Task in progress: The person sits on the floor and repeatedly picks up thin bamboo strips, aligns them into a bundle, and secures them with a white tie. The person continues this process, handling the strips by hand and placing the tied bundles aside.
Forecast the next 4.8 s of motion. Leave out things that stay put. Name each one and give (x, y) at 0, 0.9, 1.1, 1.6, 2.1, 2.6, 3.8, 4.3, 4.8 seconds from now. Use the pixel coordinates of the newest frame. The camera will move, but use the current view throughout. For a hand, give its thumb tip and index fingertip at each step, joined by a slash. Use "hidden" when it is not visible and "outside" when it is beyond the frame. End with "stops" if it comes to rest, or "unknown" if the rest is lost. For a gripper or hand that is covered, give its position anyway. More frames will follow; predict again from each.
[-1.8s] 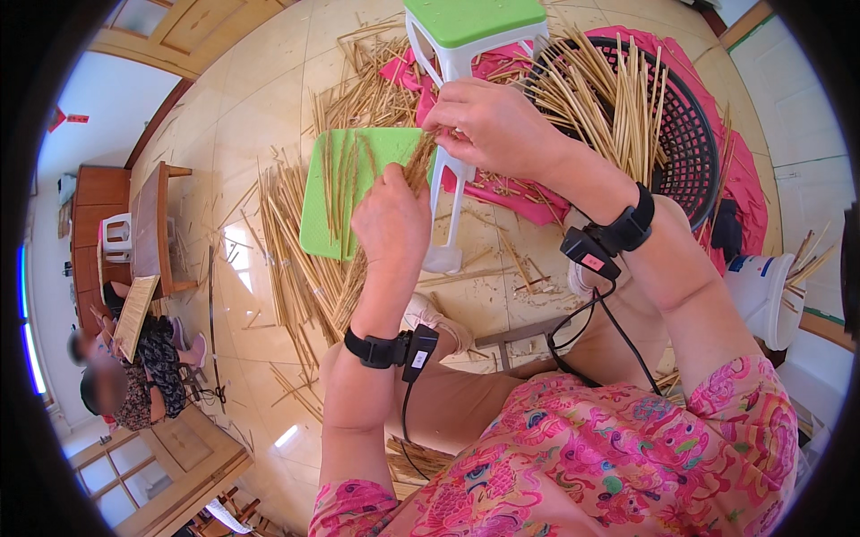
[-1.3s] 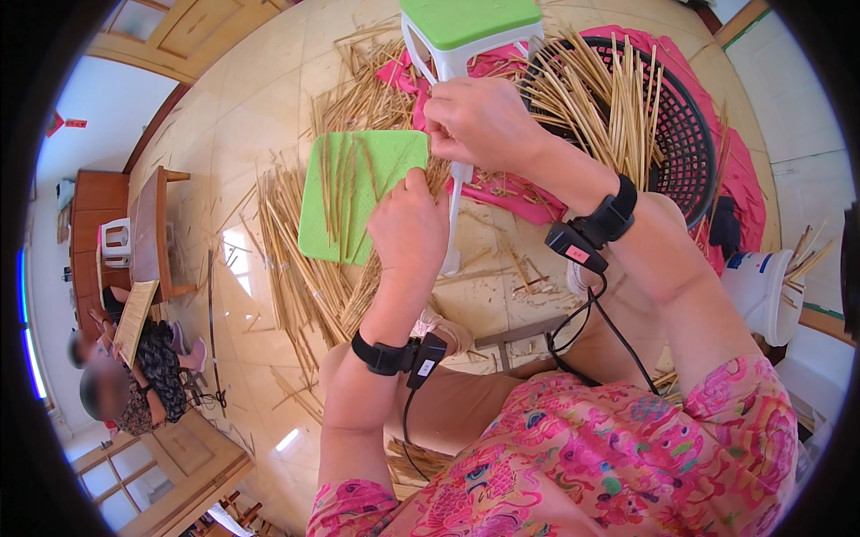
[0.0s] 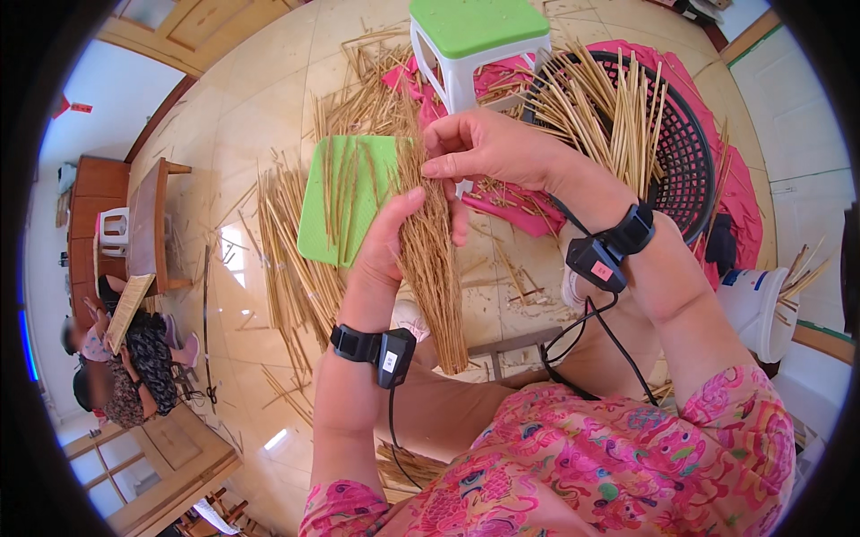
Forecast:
left hand: (415, 188)/(452, 189) (449, 187)/(451, 177) (449, 184)/(454, 178) (420, 164)/(433, 175) (418, 165)/(428, 175) (419, 165)/(431, 174) (422, 167)/(431, 176) (423, 168)/(434, 176) (429, 170)/(437, 178)
right hand: (424, 171)/(432, 172) (424, 141)/(430, 134) (426, 133)/(435, 134) (439, 135)/(444, 134) (450, 128)/(447, 113) (438, 139)/(440, 127) (438, 145)/(442, 136) stops

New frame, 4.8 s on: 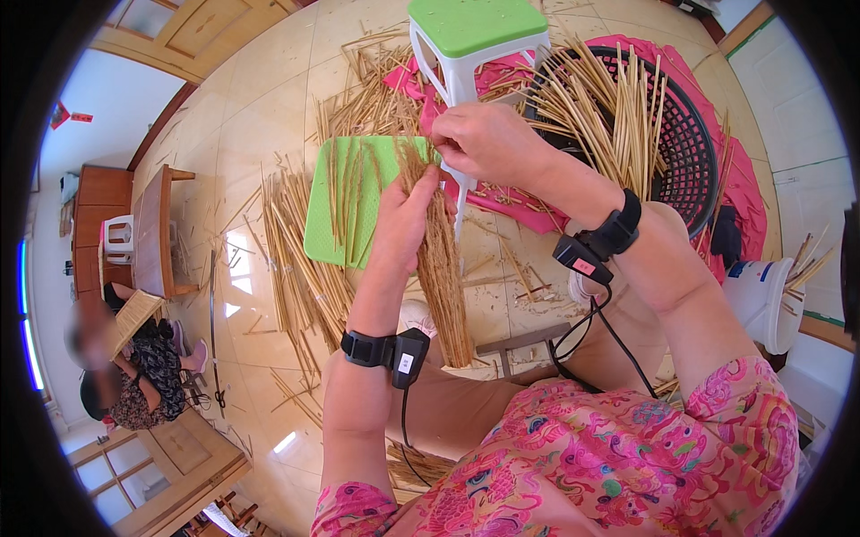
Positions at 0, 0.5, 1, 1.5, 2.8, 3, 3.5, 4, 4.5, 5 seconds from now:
bundle of dried straw stalks: (439, 250) (425, 252) (431, 255) (430, 256) (442, 256) (424, 255) (427, 257) (429, 258) (471, 268) (422, 260)
left hand: (434, 168)/(442, 176) (425, 172)/(438, 182) (427, 166)/(441, 177) (426, 166)/(440, 175) (449, 176)/(461, 185) (428, 175)/(443, 186) unknown
right hand: (446, 148)/(449, 139) (484, 87)/(503, 93) (442, 132)/(437, 120) (442, 134)/(443, 124) (451, 113)/(458, 106) (472, 101)/(481, 109) (441, 138)/(433, 122) (443, 138)/(444, 131) (484, 60)/(492, 63) (444, 141)/(434, 130)

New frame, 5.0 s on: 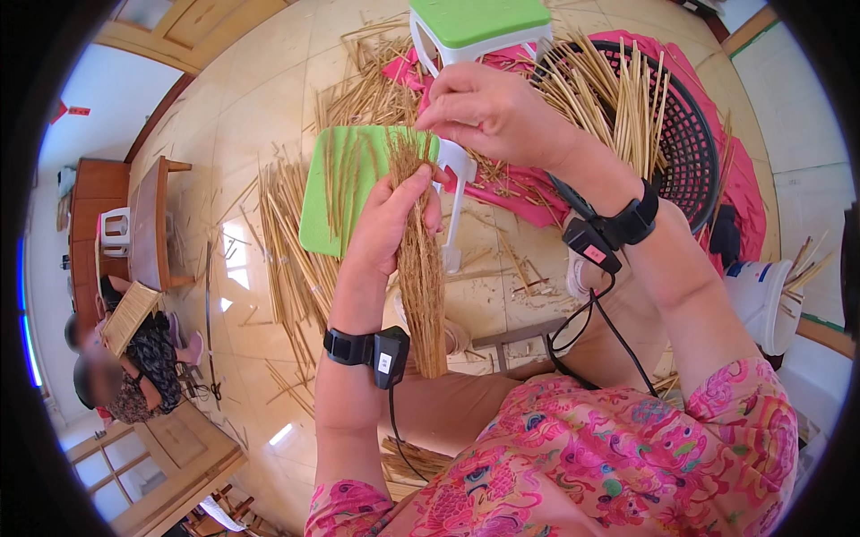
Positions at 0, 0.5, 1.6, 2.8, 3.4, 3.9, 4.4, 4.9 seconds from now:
bundle of dried straw stalks: (419, 252) (420, 251) (414, 243) (444, 195) (432, 204) (429, 217) (430, 219) (448, 239)
left hand: (425, 166)/(445, 179) (427, 166)/(444, 181) (423, 166)/(439, 170) (372, 174)/(391, 139) (448, 175)/(434, 152) (441, 185)/(441, 155) (453, 198)/(454, 165) (470, 212)/(478, 187)
right hand: (443, 131)/(434, 120) (450, 134)/(451, 128) (488, 83)/(489, 83) (416, 153)/(444, 145) (429, 120)/(434, 98) (438, 112)/(440, 100) (443, 118)/(439, 103) (494, 34)/(501, 31)

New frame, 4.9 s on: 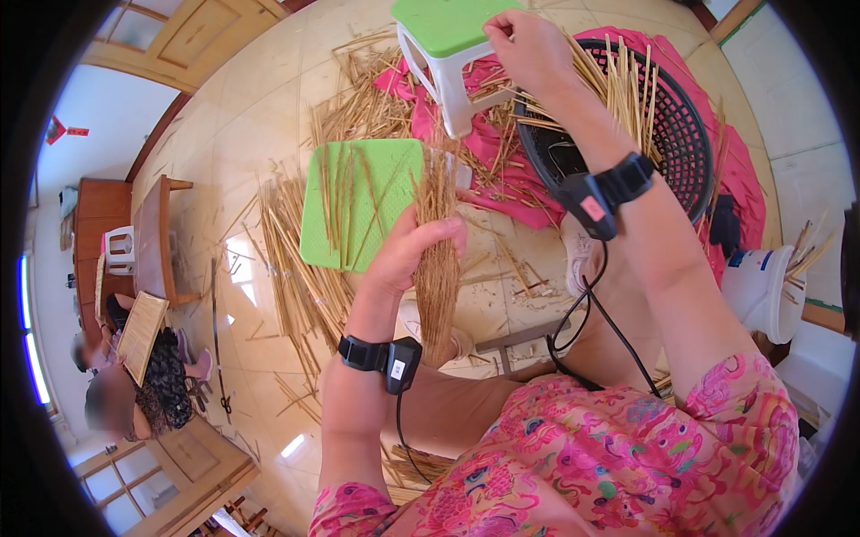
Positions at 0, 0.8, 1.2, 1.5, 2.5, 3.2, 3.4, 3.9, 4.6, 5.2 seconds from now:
bundle of dried straw stalks: (437, 250) (418, 224) (410, 238) (412, 242) (418, 249) (418, 245) (416, 245) (405, 247) stops
left hand: (455, 223)/(464, 197) (434, 194)/(428, 168) (433, 189)/(426, 180) (434, 191)/(427, 187) (432, 184)/(429, 187) (417, 178)/(423, 185) (414, 177)/(421, 184) (387, 174)/(406, 178) stops
right hand: (470, 45)/(477, 41) (413, 184)/(409, 165) (430, 150)/(426, 136) (435, 155)/(436, 147) (440, 166)/(440, 158) (416, 155)/(421, 144) (410, 154)/(418, 146) (424, 122)/(429, 117) (411, 151)/(411, 149) (417, 148)/(418, 137)

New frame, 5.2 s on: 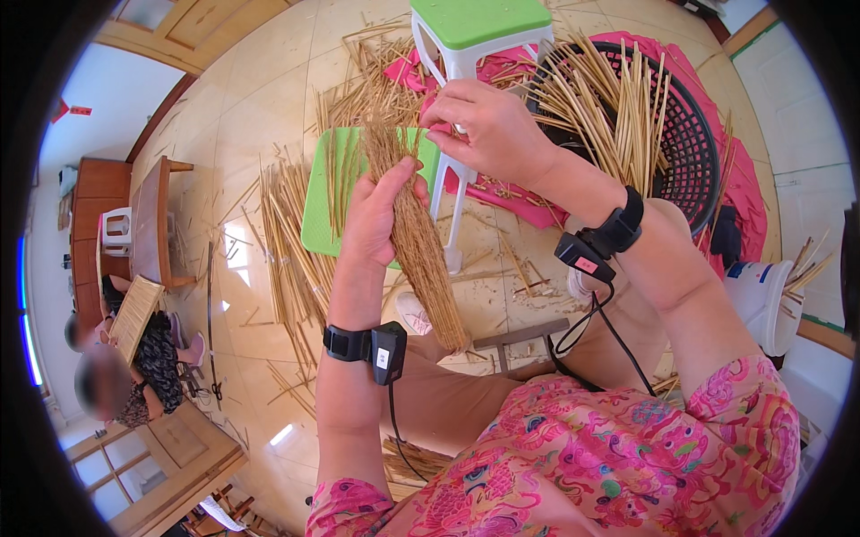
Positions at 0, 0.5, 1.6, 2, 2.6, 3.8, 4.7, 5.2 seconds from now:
left hand: (407, 158)/(416, 166) (403, 156)/(411, 161) (418, 167)/(427, 178) (419, 162)/(432, 173) (420, 162)/(432, 171) (423, 166)/(429, 174) (440, 170)/(437, 176) (411, 152)/(426, 153)
right hand: (435, 134)/(437, 122) (438, 153)/(442, 142) (472, 135)/(470, 125) (437, 143)/(434, 125) (429, 145)/(433, 147) (458, 131)/(470, 124) (445, 138)/(448, 131) (447, 123)/(439, 118)

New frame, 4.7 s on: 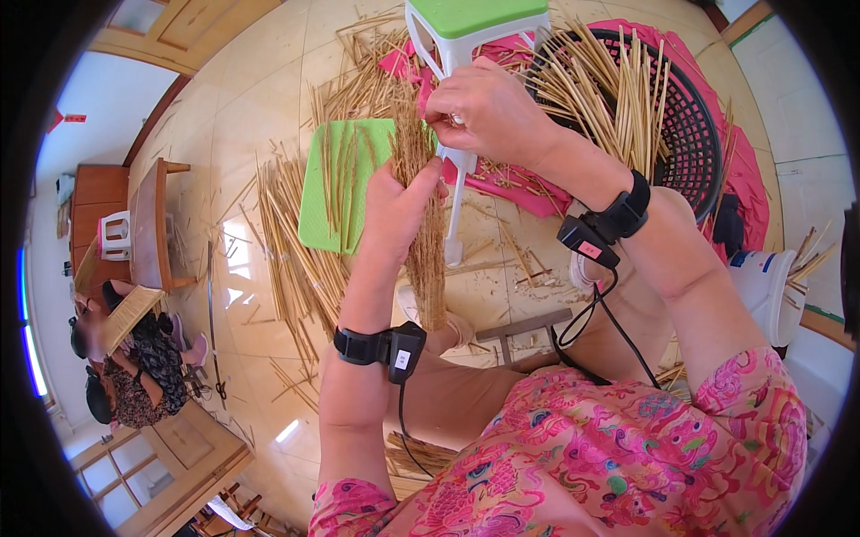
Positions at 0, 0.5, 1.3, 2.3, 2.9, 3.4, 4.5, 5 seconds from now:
bundle of dried straw stalks: (425, 222) (423, 224) (407, 208) (424, 217) (424, 217) (443, 224) (426, 224) (425, 225)
left hand: (438, 160)/(435, 167) (407, 142)/(423, 142) (413, 150)/(405, 140) (429, 153)/(430, 151) (406, 147)/(422, 144) (391, 140)/(421, 129) (452, 167)/(430, 154) (454, 168)/(432, 156)
right hand: (442, 127)/(445, 120) (443, 112)/(435, 107) (425, 126)/(435, 129) (437, 130)/(445, 121) (436, 165)/(431, 154) (419, 173)/(421, 161) (436, 127)/(431, 111) (441, 126)/(430, 110)

